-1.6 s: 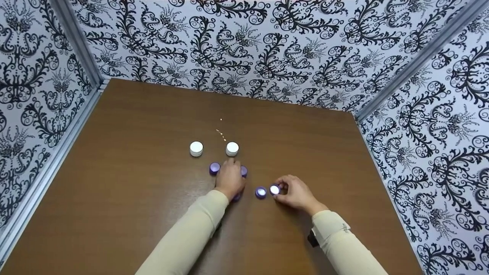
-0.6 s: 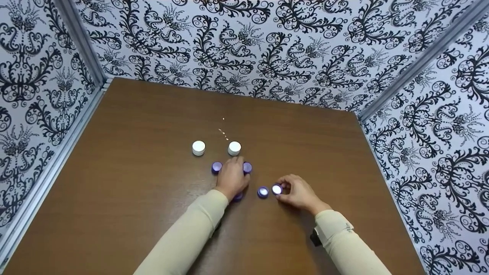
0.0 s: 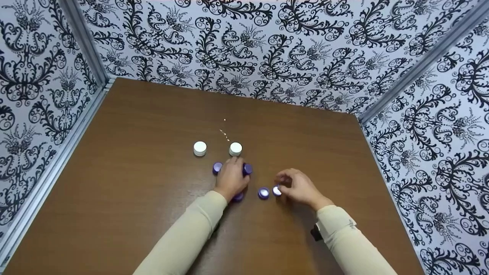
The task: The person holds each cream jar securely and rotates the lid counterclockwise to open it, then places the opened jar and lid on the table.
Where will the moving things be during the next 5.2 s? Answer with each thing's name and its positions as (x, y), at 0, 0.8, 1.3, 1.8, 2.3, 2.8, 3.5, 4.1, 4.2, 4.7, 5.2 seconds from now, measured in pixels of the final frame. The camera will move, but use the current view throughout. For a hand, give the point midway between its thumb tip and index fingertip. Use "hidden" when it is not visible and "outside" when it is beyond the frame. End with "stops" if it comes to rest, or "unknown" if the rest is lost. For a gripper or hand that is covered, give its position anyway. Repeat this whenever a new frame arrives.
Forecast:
right hand: (279, 185) (254, 173) (254, 173) (255, 173) (254, 173) (254, 174) (253, 175) (253, 172) stops

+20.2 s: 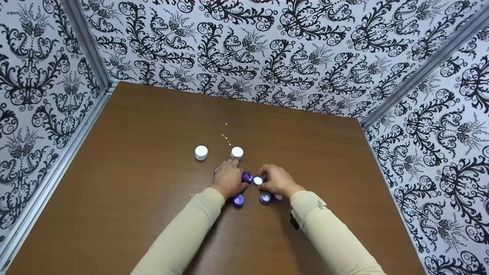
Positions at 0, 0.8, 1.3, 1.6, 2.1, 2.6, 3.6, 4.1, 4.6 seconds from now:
left hand: (245, 183) (245, 183) (245, 182) (244, 181) (242, 171) (236, 161) stops

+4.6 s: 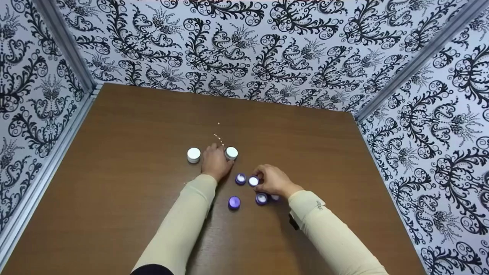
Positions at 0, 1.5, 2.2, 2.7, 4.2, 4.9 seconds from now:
white cream jar: (231, 154) (238, 158) stops
left hand: (230, 158) (236, 163) (239, 164) stops
right hand: (256, 185) (241, 160) stops

